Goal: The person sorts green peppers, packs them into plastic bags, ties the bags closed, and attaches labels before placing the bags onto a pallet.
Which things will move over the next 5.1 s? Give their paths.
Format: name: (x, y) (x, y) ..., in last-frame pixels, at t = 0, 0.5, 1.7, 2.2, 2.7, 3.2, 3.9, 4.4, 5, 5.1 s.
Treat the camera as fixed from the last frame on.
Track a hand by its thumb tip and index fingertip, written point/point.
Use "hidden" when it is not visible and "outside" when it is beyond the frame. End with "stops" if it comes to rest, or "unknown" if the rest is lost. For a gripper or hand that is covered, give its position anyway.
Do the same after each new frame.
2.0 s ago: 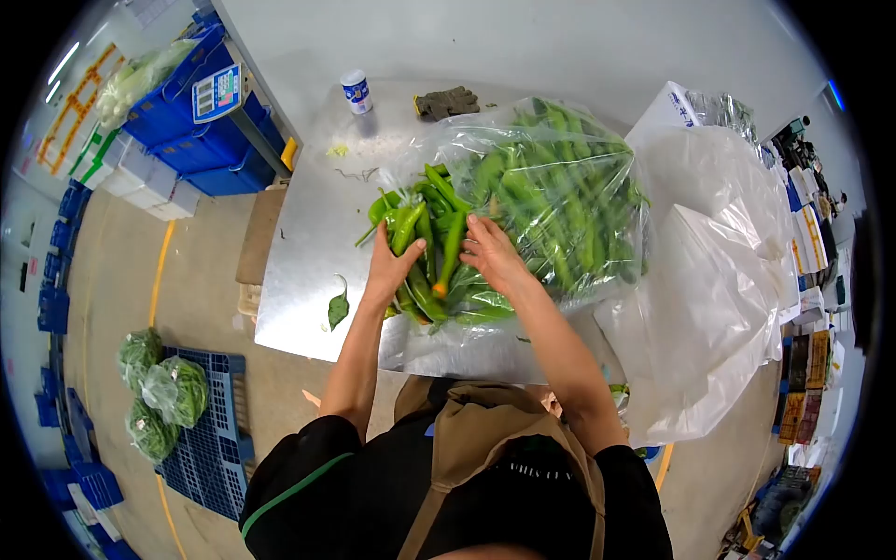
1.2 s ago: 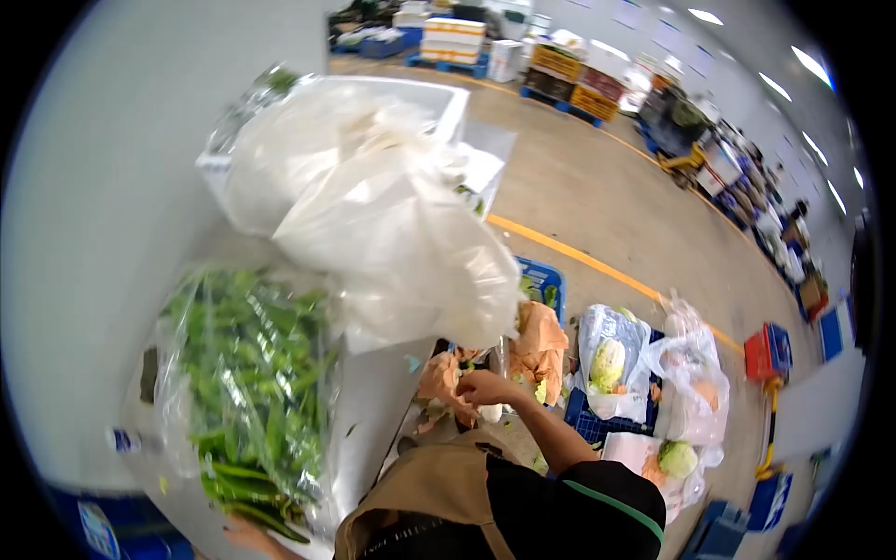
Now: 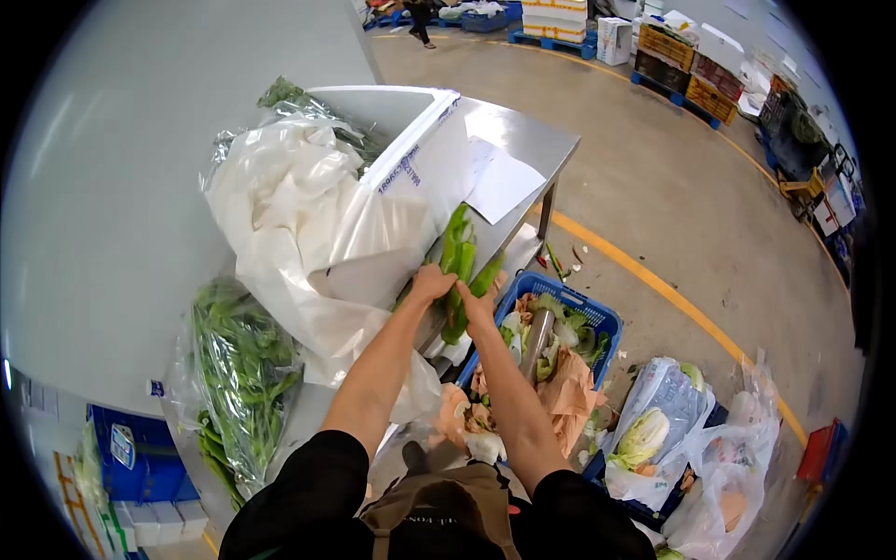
bunch of long green peppers: (462, 273) (461, 274) (209, 453) (223, 447) (223, 447) (223, 447) hidden hidden hidden hidden
left hand: (454, 275)/(442, 274) (453, 287)/(437, 275) (192, 471)/(198, 459) (214, 480)/(207, 476) (394, 545)/(400, 532) (467, 521)/(466, 517) (614, 397)/(606, 393) (700, 293)/(694, 293) (661, 226)/(662, 228) (671, 214)/(673, 216)
right hand: (461, 280)/(473, 279) (457, 278)/(465, 271) (187, 473)/(191, 457) (315, 492)/(314, 482) (444, 554)/(452, 539) outside (663, 506)/(658, 505) (709, 406)/(704, 408) (754, 321)/(751, 322) (749, 321)/(747, 321)

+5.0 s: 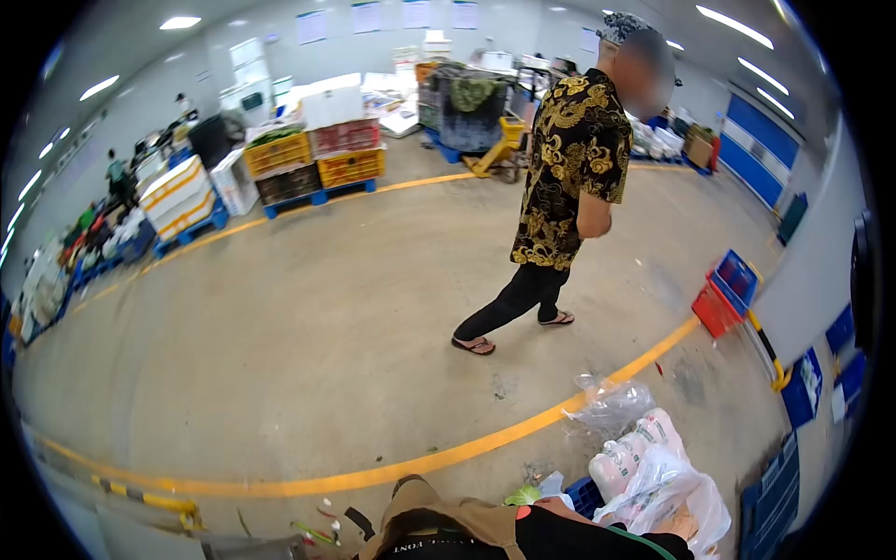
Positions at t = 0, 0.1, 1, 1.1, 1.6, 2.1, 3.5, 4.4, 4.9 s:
left hand: (343, 515)/(346, 518) (341, 494)/(344, 497) (511, 267)/(507, 272) (498, 284)/(496, 290) (519, 236)/(522, 238) (621, 187)/(620, 190) (644, 170)/(644, 172) (649, 143)/(648, 145) (642, 145)/(642, 146)
right hand: (533, 506)/(530, 509) (529, 498)/(525, 502) (568, 359)/(565, 361) (583, 347)/(581, 350) (629, 260)/(626, 262) (646, 256)/(644, 256) (686, 199)/(687, 201) (677, 172)/(676, 173) (671, 153)/(671, 154)

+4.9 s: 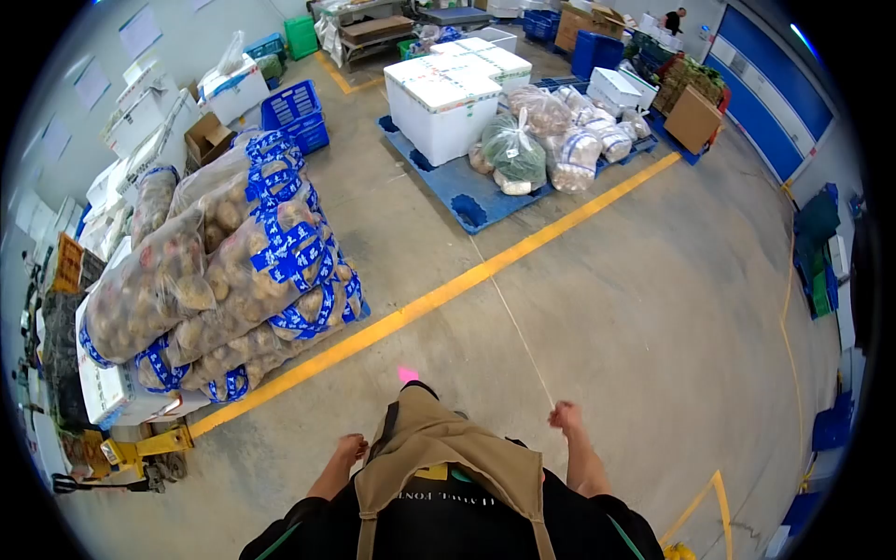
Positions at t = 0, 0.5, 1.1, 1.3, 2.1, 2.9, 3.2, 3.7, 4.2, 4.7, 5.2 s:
left hand: (367, 438)/(369, 439) (373, 284)/(375, 290) (357, 210)/(359, 213) (347, 208)/(350, 210) (300, 106)/(300, 110) (331, 77)/(332, 79) (327, 92)/(327, 95) (322, 93)/(322, 96) (328, 62)/(329, 65) (319, 67)/(319, 69) (327, 51)/(327, 53)
right hand: (557, 406)/(553, 406) (505, 309)/(504, 312) (482, 185)/(482, 188) (461, 129)/(466, 138) (444, 98)/(441, 109) (434, 75)/(442, 71) (390, 59)/(394, 57) (384, 67)/(391, 71) (384, 72)/(390, 76) (375, 64)/(379, 68) (365, 62)/(367, 67)

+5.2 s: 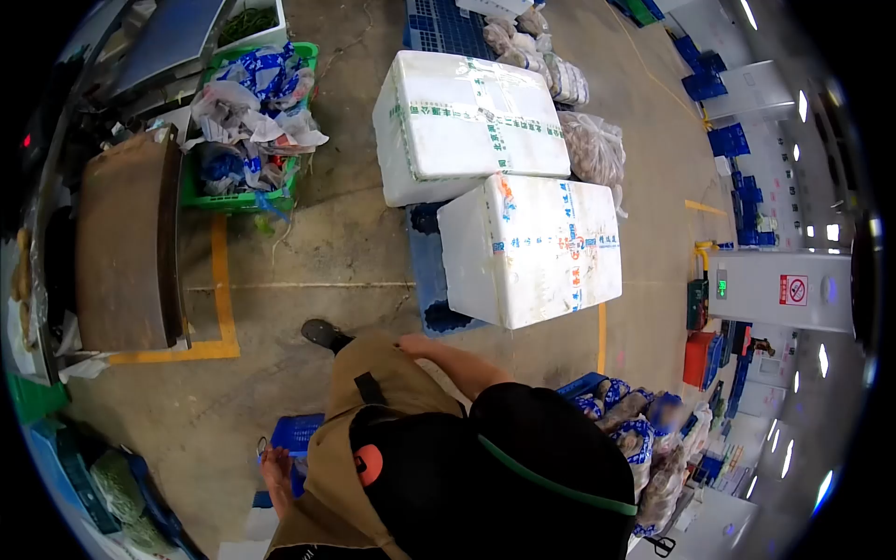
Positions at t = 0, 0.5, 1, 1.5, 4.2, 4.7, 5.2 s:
left hand: (269, 445)/(270, 442) (245, 402)/(248, 403) (283, 367)/(283, 372) (317, 309)/(318, 311) (292, 401)/(297, 401) (236, 436)/(238, 433) (240, 475)/(242, 475)
right hand: (396, 354)/(396, 348) (398, 341)/(396, 338) (423, 335)/(419, 332) (447, 219)/(460, 205) (490, 222)/(494, 216) (306, 332)/(309, 331) (207, 362)/(211, 354)

